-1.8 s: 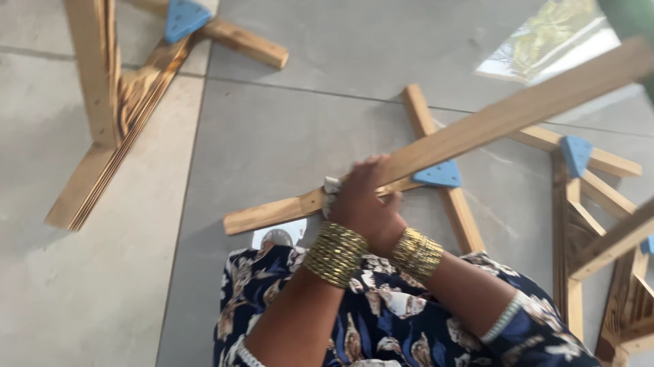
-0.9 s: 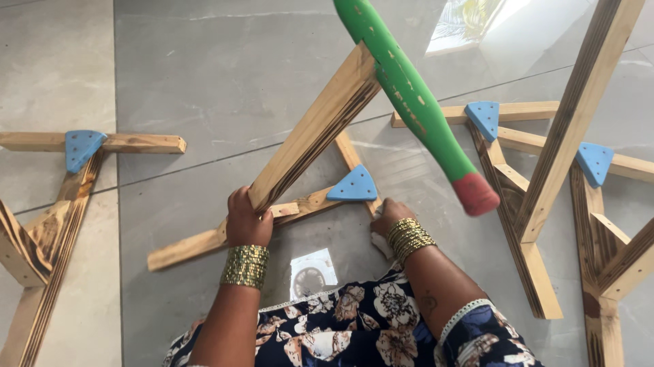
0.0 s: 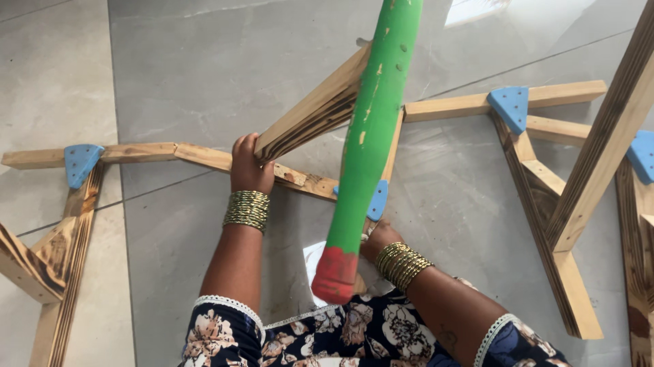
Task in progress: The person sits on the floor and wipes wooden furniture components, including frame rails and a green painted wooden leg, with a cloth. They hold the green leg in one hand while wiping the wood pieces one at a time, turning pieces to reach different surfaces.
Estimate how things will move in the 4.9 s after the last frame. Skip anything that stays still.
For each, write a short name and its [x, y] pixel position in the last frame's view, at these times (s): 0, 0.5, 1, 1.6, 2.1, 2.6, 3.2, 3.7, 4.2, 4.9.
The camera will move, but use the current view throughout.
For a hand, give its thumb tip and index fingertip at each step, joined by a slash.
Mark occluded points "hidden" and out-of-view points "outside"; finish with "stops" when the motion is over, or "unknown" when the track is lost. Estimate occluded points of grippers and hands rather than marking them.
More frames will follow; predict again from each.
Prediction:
wooden stand with green handle: [342, 112] [341, 160] [333, 214] [326, 185] [322, 172] [342, 147] [329, 162] [301, 176] [324, 162] [329, 191]
grey cloth: [366, 234] [348, 272] [336, 299] [351, 211] [370, 185] [231, 234] [398, 113] [315, 185] [384, 132] [303, 162]
left hand: [272, 157]/[255, 132] [275, 153]/[266, 135] [286, 156]/[280, 137] [265, 296]/[201, 238] [144, 329]/[126, 255] [149, 308]/[138, 252] [144, 327]/[129, 260] [160, 313]/[139, 261] [156, 313]/[137, 257] [159, 351]/[132, 295]
right hand: [353, 241]/[378, 232] [341, 283]/[356, 277] [318, 283]/[314, 269] [317, 206]/[380, 162] [358, 187]/[376, 154] [246, 268]/[188, 252] [386, 138]/[381, 97] [310, 200]/[296, 175] [352, 168]/[373, 137] [300, 163]/[317, 146]

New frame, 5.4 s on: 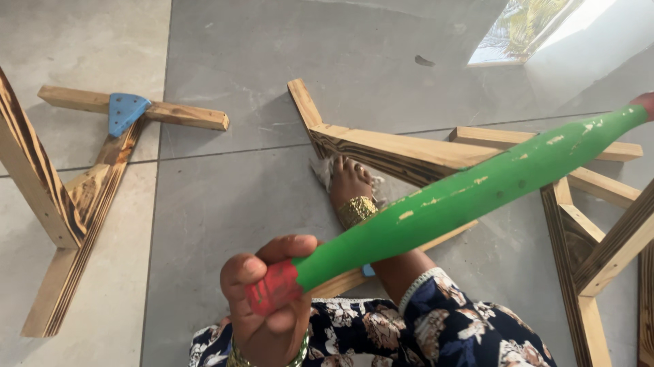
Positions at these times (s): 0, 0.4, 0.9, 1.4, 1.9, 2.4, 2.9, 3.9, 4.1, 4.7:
wooden stand with green handle: [450, 199] [442, 201] [442, 192] [436, 161] [439, 165] [435, 154] [423, 149] [429, 148] [433, 143] [422, 134]
grey cloth: [332, 171] [333, 163] [357, 190] [355, 234] [356, 227] [414, 229] [354, 221] [405, 237] [354, 226] [387, 222]
left hand: [278, 322]/[254, 266] [286, 321]/[264, 252] [324, 304]/[312, 237] [379, 277]/[363, 250] [386, 302]/[360, 257] [388, 302]/[359, 257] [384, 308]/[357, 259] [401, 320]/[375, 267] [402, 319]/[375, 271] [403, 309]/[365, 265]
right hand: [335, 175]/[340, 152] [349, 170]/[351, 156] [345, 213]/[337, 196] [352, 231]/[361, 203] [353, 207]/[351, 199] [414, 245]/[417, 218] [360, 223]/[360, 200] [353, 227]/[352, 215] [361, 219]/[359, 208] [406, 247]/[399, 226]

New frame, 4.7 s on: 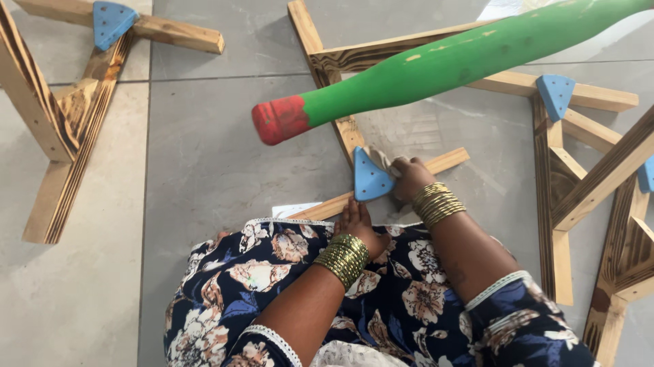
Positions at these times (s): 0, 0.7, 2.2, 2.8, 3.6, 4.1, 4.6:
wooden stand with green handle: [424, 69] [383, 30] [383, 29] [408, 22] [400, 31] [407, 32] [401, 34]
grey cloth: [381, 161] [365, 144] [339, 139] [338, 151] [327, 217] [338, 203] [348, 189]
left hand: [390, 237]/[357, 199] [364, 217]/[344, 184] [359, 214]/[351, 185] [350, 208]/[332, 174] [325, 165]/[311, 150] [327, 174]/[311, 158] [329, 176]/[312, 158]
right hand: [397, 185]/[393, 166] [369, 168]/[369, 151] [345, 152]/[339, 133] [340, 166]/[341, 163] [269, 229]/[259, 220] [308, 210]/[300, 195] [332, 212]/[325, 194]

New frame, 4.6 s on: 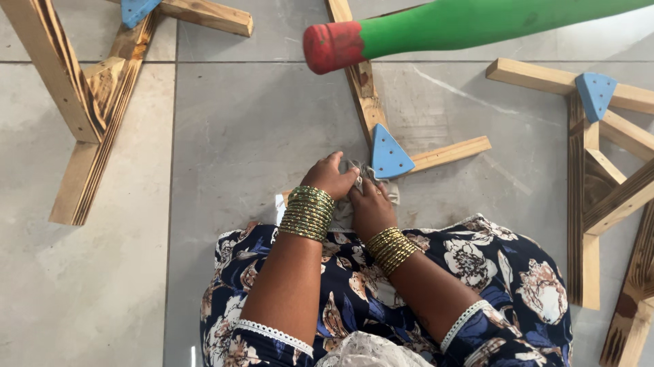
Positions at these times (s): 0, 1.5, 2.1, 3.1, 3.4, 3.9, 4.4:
wooden stand with green handle: [439, 25] [408, 30] [412, 35] [412, 46] [415, 46] [416, 36] [425, 18]
grey cloth: [374, 183] [401, 162] [400, 166] [438, 135] [389, 147] [455, 127] [403, 173]
left hand: [356, 169]/[337, 150] [374, 214]/[353, 174] [380, 210]/[366, 169] [377, 211]/[365, 171] [378, 211]/[366, 171] [376, 208]/[366, 170] [360, 189]/[359, 157]
right hand: [357, 206]/[350, 188] [410, 183]/[395, 154] [405, 177]/[392, 149] [438, 149]/[440, 141] [400, 154]/[384, 143] [450, 151]/[457, 132] [389, 177]/[409, 172]

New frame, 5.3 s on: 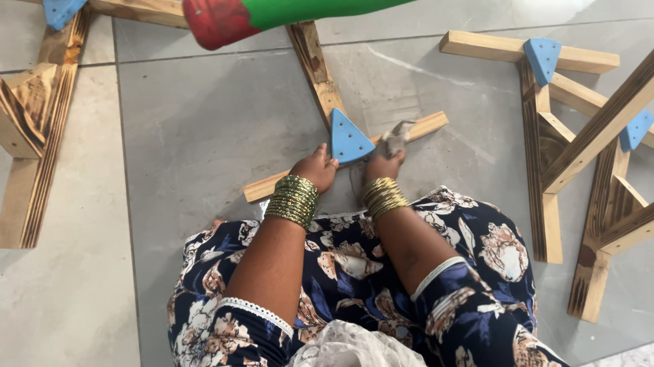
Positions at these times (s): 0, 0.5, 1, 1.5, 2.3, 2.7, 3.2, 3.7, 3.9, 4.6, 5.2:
wooden stand with green handle: [327, 66] [350, 6] [344, 6] [375, 8] [408, 5] [418, 25] [417, 106] [421, 133] [425, 143] [429, 142] [410, 87]
grey cloth: [396, 136] [333, 158] [259, 185] [297, 160] [344, 133] [315, 105] [350, 193] [333, 122] [330, 102] [328, 82] [345, 147]
left hand: [336, 160]/[320, 142] [336, 150]/[320, 137] [343, 138]/[325, 126] [378, 144]/[356, 123] [323, 116]/[310, 108] [350, 165]/[325, 147] [342, 179]/[327, 151] [356, 174]/[350, 147] [362, 171]/[357, 146] [358, 169]/[356, 145] [345, 148]/[349, 131]
right hand: [380, 160]/[404, 147] [296, 194]/[304, 164] [269, 210]/[264, 194] [322, 155]/[314, 144] [352, 136]/[337, 118] [332, 109]/[325, 90] [329, 140]/[326, 134] [325, 92]/[320, 79] [329, 96]/[323, 79] [287, 83]/[292, 76] [367, 147]/[350, 137]

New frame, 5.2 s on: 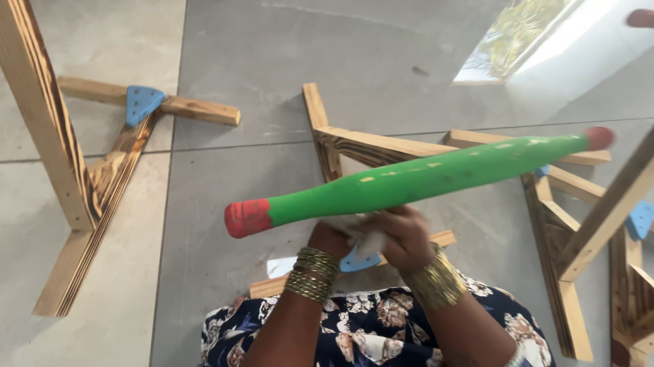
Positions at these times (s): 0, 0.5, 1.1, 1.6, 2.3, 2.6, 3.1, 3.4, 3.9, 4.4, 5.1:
wooden stand with green handle: [419, 178] [425, 166] [428, 161] [405, 170] [418, 164] [420, 167] [416, 172] [416, 173] [418, 177] [418, 174] [406, 167]
grey cloth: [363, 234] [316, 188] [538, 142] [444, 159] [581, 151] [479, 181] [396, 125] [428, 130] [401, 128] [371, 125] [501, 147]
left hand: [360, 230]/[365, 215] [224, 225]/[257, 169] [235, 213]/[258, 170] [223, 238]/[237, 186] [230, 233]/[239, 184] [241, 233]/[248, 180] [236, 239]/[245, 187] [235, 242]/[244, 190] [235, 243]/[245, 193] [239, 239]/[252, 187] [242, 224]/[255, 176]
right hand: [383, 235]/[368, 225] [330, 237]/[306, 190] [550, 144]/[552, 108] [447, 185]/[455, 158] [589, 115]/[564, 109] [522, 159]/[521, 137] [373, 162]/[376, 149] [414, 179]/[430, 165] [399, 181]/[398, 165] [352, 170]/[354, 170] [456, 187]/[466, 151]

